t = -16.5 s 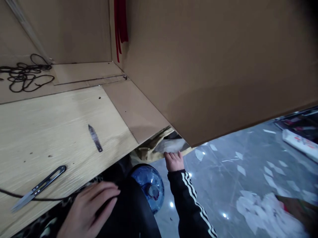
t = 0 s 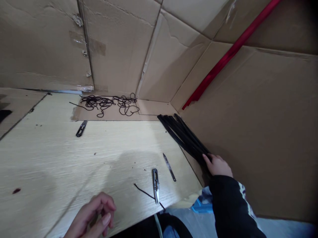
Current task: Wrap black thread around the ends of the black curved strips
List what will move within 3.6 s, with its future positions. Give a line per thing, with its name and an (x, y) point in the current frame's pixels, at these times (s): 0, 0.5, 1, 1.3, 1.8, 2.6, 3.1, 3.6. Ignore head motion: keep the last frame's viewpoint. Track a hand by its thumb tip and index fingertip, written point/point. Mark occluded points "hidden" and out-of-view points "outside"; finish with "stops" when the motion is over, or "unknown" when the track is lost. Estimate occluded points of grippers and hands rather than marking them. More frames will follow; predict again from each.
black curved strip: hidden (169, 127) (58, 163) (108, 175) (133, 183) (131, 178) (125, 163) (141, 165)
length of black thread: (148, 194) (148, 194) (148, 194) (148, 194) (146, 188) (143, 183) (143, 206) (132, 192)
black and silver thread snips: (156, 184) (156, 184) (156, 184) (157, 176) (155, 176) (164, 171) stops
bundle of black curved strips: (189, 141) (195, 149) stops
right hand: (204, 154)/(206, 155) (188, 163)/(184, 162) (142, 204)/(139, 195) (155, 187)/(152, 180) (155, 190)/(150, 182) (150, 183)/(146, 187) (133, 206)/(135, 212) (132, 196)/(131, 208)

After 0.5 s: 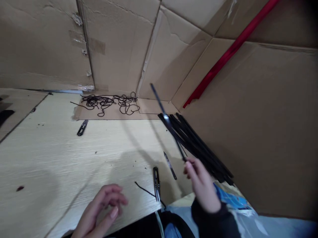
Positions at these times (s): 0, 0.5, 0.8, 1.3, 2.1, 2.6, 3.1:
black curved strip: (170, 126) (60, 161) (109, 173) (134, 181) (132, 176) (126, 161) (141, 164)
length of black thread: (148, 192) (148, 192) (148, 192) (147, 186) (144, 182) (144, 204) (133, 190)
black and silver thread snips: (157, 183) (157, 183) (158, 174) (156, 174) (165, 169) stops
left hand: (117, 200)/(122, 192) (109, 197)/(102, 188) (122, 204)/(123, 186) (139, 212)/(145, 190) (144, 208)/(145, 190) (141, 207)/(132, 185) (135, 203)/(136, 184)
right hand: (189, 161)/(185, 160) (143, 201)/(140, 193) (156, 185)/(153, 178) (156, 188)/(151, 181) (151, 181)/(147, 185) (133, 203)/(136, 209) (133, 193)/(131, 206)

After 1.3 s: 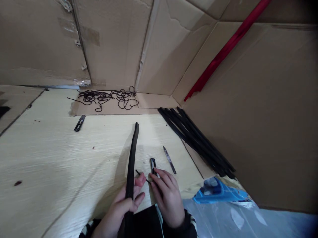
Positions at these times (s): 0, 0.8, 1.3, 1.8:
black curved strip: (131, 175) (129, 171) (123, 156) (138, 158)
length of black thread: (147, 180) (143, 176) (142, 197) (131, 184)
black and silver thread snips: (154, 169) (163, 163) stops
left hand: (136, 205)/(143, 184) (141, 201)/(143, 184) (138, 201)/(129, 179) (132, 198)/(133, 178)
right hand: (155, 182)/(150, 175) (149, 175)/(146, 179) (129, 198)/(132, 203) (130, 187)/(128, 200)

